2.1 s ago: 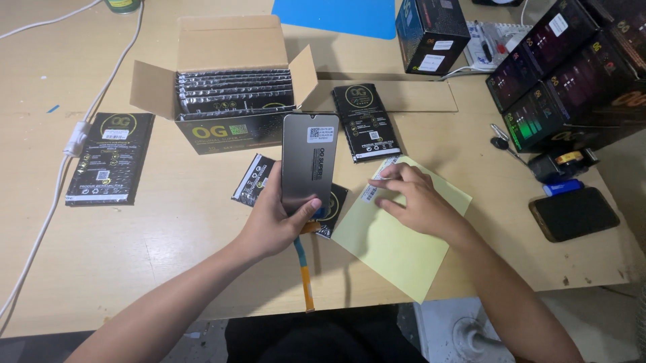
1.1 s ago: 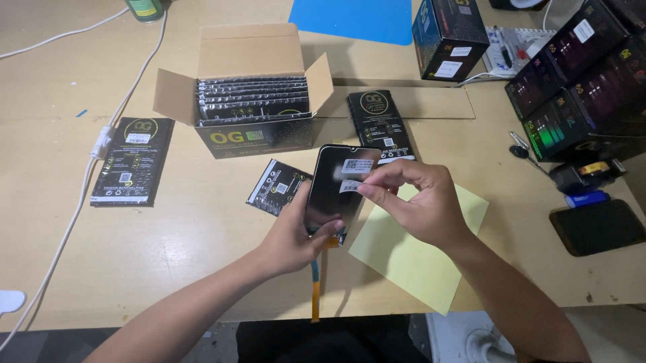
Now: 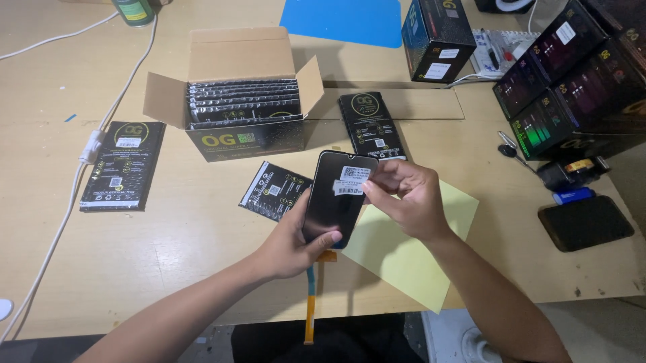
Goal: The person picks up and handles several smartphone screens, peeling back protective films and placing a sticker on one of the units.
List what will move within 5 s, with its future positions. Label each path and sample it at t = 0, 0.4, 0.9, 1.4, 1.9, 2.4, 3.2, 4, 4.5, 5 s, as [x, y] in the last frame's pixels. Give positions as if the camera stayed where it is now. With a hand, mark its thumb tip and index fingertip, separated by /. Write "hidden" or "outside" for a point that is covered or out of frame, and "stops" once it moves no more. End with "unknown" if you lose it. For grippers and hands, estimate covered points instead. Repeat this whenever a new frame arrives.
phone screen with orange flex cable: [337, 199] [345, 204] [394, 143] [384, 140] [401, 131] [374, 150] hidden hidden hidden hidden
black OG bubble sleeve: [292, 201] [292, 201] [303, 203] [293, 182] [289, 186] [290, 185] [291, 128] [249, 120] hidden hidden
black OG bubble sleeve: [371, 127] [371, 127] [371, 127] [371, 127] [371, 127] [371, 127] [371, 127] [372, 130] [361, 131] [299, 176]
small white barcode sticker: [348, 189] [355, 198] [415, 131] [408, 137] [426, 131] [396, 148] hidden hidden hidden hidden
left hand: [340, 237]/[336, 211] [339, 248]/[340, 220] [316, 235]/[317, 173] [323, 213]/[300, 147] [322, 211]/[300, 148] [327, 209]/[295, 138] [253, 136]/[269, 128] [263, 125]/[239, 92] [325, 200]/[286, 118] [338, 201]/[320, 138]
right hand: [362, 187]/[363, 176] [353, 209]/[359, 174] [428, 136]/[438, 109] [416, 144]/[438, 124] [435, 143]/[466, 122] [401, 158]/[432, 129] [373, 179]/[391, 138] [384, 148]/[399, 139] [380, 165]/[397, 155] [368, 204]/[362, 171]

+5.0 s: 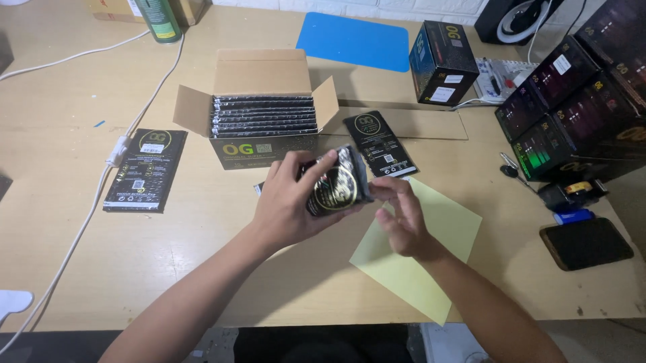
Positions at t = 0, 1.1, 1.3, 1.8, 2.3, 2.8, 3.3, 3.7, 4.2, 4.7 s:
phone screen with orange flex cable: hidden [397, 179] [371, 207] [353, 169] [368, 156] [363, 158] [394, 145] [433, 125] [422, 127] [402, 136]
black OG bubble sleeve: [315, 185] [292, 197] [293, 205] stops
left hand: [349, 211]/[336, 150] [342, 221]/[327, 170] [348, 213]/[353, 221] [342, 203]/[340, 180] [356, 217]/[364, 224] [363, 224]/[364, 228] [353, 215]/[362, 216] [361, 235]/[367, 197] [368, 250]/[378, 250] [368, 246]/[375, 239]
right hand: [377, 214]/[372, 184] [449, 147]/[434, 162] [411, 166]/[400, 187] [363, 204]/[361, 218] [376, 199]/[368, 214] [369, 203]/[361, 217] [385, 198]/[377, 211] [424, 169]/[412, 179] [420, 165]/[410, 180] [399, 173]/[389, 186]

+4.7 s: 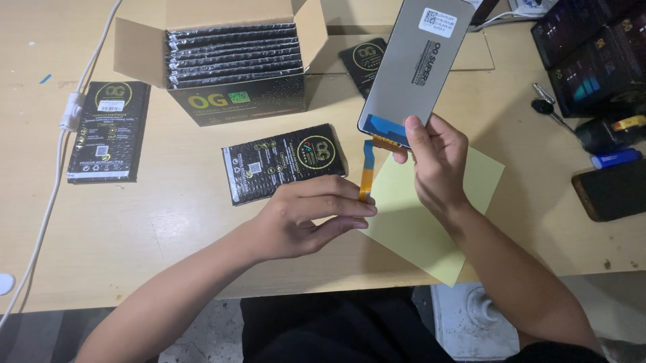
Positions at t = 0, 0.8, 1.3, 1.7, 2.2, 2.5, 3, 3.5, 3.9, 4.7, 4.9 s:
phone screen with orange flex cable: [416, 71] [340, 156] [357, 129] [330, 104] [353, 113] [358, 126] [317, 84] [320, 101] [318, 114] [313, 105] [325, 127]
clear printed protective film: hidden hidden hidden [330, 104] [353, 113] [337, 146] [308, 166] [330, 151] [322, 166] [319, 136] [327, 131]
left hand: [370, 220]/[379, 214] [346, 183]/[356, 178] [341, 166]/[347, 163] [276, 112]/[268, 98] [328, 154]/[326, 112] [331, 164]/[334, 132] [286, 142]/[283, 94] [283, 157]/[288, 121] [278, 160]/[287, 124] [285, 144]/[298, 111] [290, 144]/[306, 128]
right hand: [411, 121]/[397, 138] [366, 158]/[348, 186] [365, 165]/[350, 174] [389, 133]/[384, 124] [420, 98]/[429, 93] [348, 179]/[344, 185] [387, 199]/[394, 197] [409, 149]/[409, 148] [395, 174]/[398, 170] [388, 143]/[390, 140] [390, 141]/[392, 143]

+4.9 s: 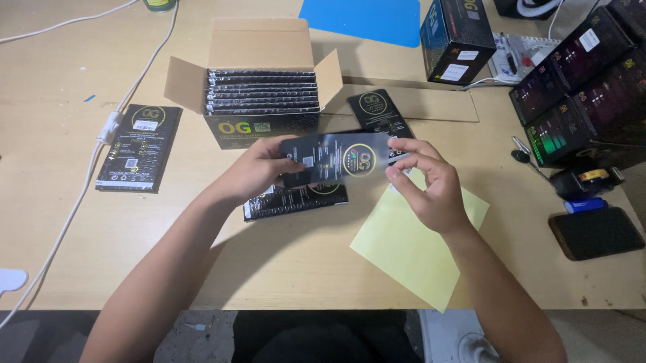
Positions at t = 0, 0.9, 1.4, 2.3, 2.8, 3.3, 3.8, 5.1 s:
phone screen with orange flex cable: [333, 156] [340, 189] [345, 180] [349, 142] [354, 143] [359, 143] [359, 144] [349, 203]
clear printed protective film: [335, 159] [343, 174] [350, 170] [349, 142] [354, 143] [359, 143] [359, 144] [349, 203]
left hand: [302, 168]/[316, 156] [296, 156]/[314, 164] [307, 166]/[319, 177] [306, 151]/[326, 145] [317, 158]/[338, 136] [315, 158]/[337, 142] [313, 155]/[341, 141] [332, 184]/[333, 220]
right hand: [388, 171]/[390, 174] [411, 171]/[406, 178] [413, 156]/[406, 162] [387, 161]/[386, 147] [337, 203]/[330, 177] [383, 158]/[377, 130] [407, 146]/[398, 123] [360, 192]/[355, 187]

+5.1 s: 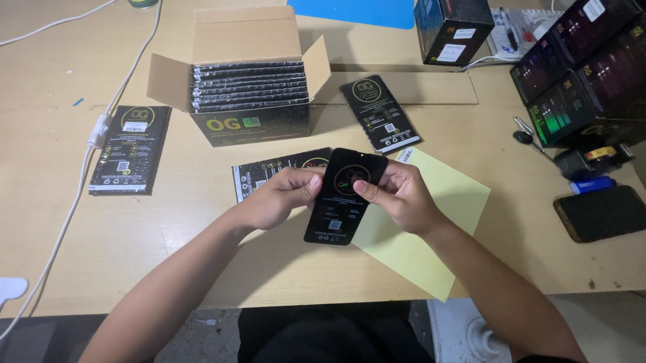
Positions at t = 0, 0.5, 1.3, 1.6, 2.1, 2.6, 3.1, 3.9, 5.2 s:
phone screen with orange flex cable: [344, 197] [333, 211] [366, 165] [328, 141] [322, 131] [343, 151] [349, 155] [350, 157] [357, 167]
small white barcode sticker: [394, 172] [394, 172] [394, 172] [394, 172] [394, 172] [394, 172] [394, 172] [395, 177] [368, 157]
clear printed protective film: [344, 197] [333, 211] [366, 165] hidden hidden hidden hidden hidden hidden
left hand: [324, 178]/[328, 215] [330, 180]/[335, 193] [350, 198]/[358, 158] [310, 166]/[332, 151] [306, 168]/[333, 153] [332, 213]/[345, 183] [335, 211]/[349, 188] [335, 213]/[351, 195] [344, 215]/[358, 201]
right hand: [355, 184]/[349, 180] [342, 202]/[336, 198] [380, 171]/[377, 145] [409, 138]/[401, 133] [406, 171]/[404, 161] [405, 173]/[401, 164] [405, 175]/[402, 167] [409, 183]/[404, 170] [379, 161]/[401, 145]

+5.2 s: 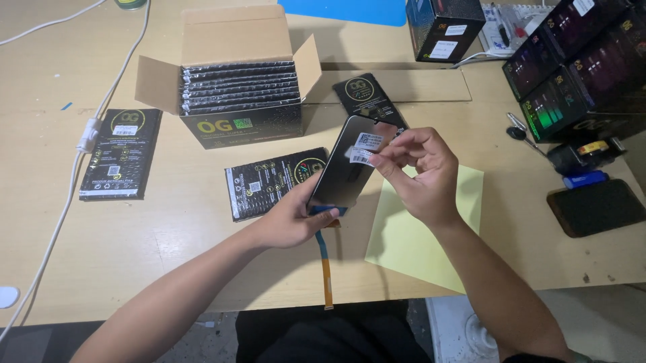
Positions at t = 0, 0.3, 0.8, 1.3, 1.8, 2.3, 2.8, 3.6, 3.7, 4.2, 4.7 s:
phone screen with orange flex cable: [350, 166] [352, 167] [355, 172] [359, 177] [406, 117] [388, 122] [393, 122] hidden hidden hidden hidden
black OG bubble sleeve: [280, 185] [280, 185] [280, 185] [280, 185] [281, 183] [286, 169] [285, 168] [315, 154] [301, 123] [250, 97] [246, 102]
small white barcode sticker: [360, 156] [360, 157] [365, 160] [368, 170] [429, 107] [410, 115] [417, 117] hidden hidden hidden hidden
left hand: [339, 215]/[351, 201] [342, 213]/[354, 199] [348, 226]/[356, 213] [337, 220]/[354, 202] [319, 212]/[307, 147] [331, 190]/[304, 117] [334, 190]/[308, 117] [297, 161]/[300, 129] [264, 133]/[271, 114] [240, 94]/[253, 84] [258, 114]/[245, 88]
right hand: [372, 160]/[394, 143] [372, 156]/[407, 145] [384, 158]/[388, 137] [377, 178]/[383, 142] [437, 115]/[464, 88] [414, 123]/[448, 97] [420, 126]/[463, 100] [369, 161]/[364, 139] [384, 150]/[387, 117] [396, 127]/[398, 114] [391, 134]/[405, 120]

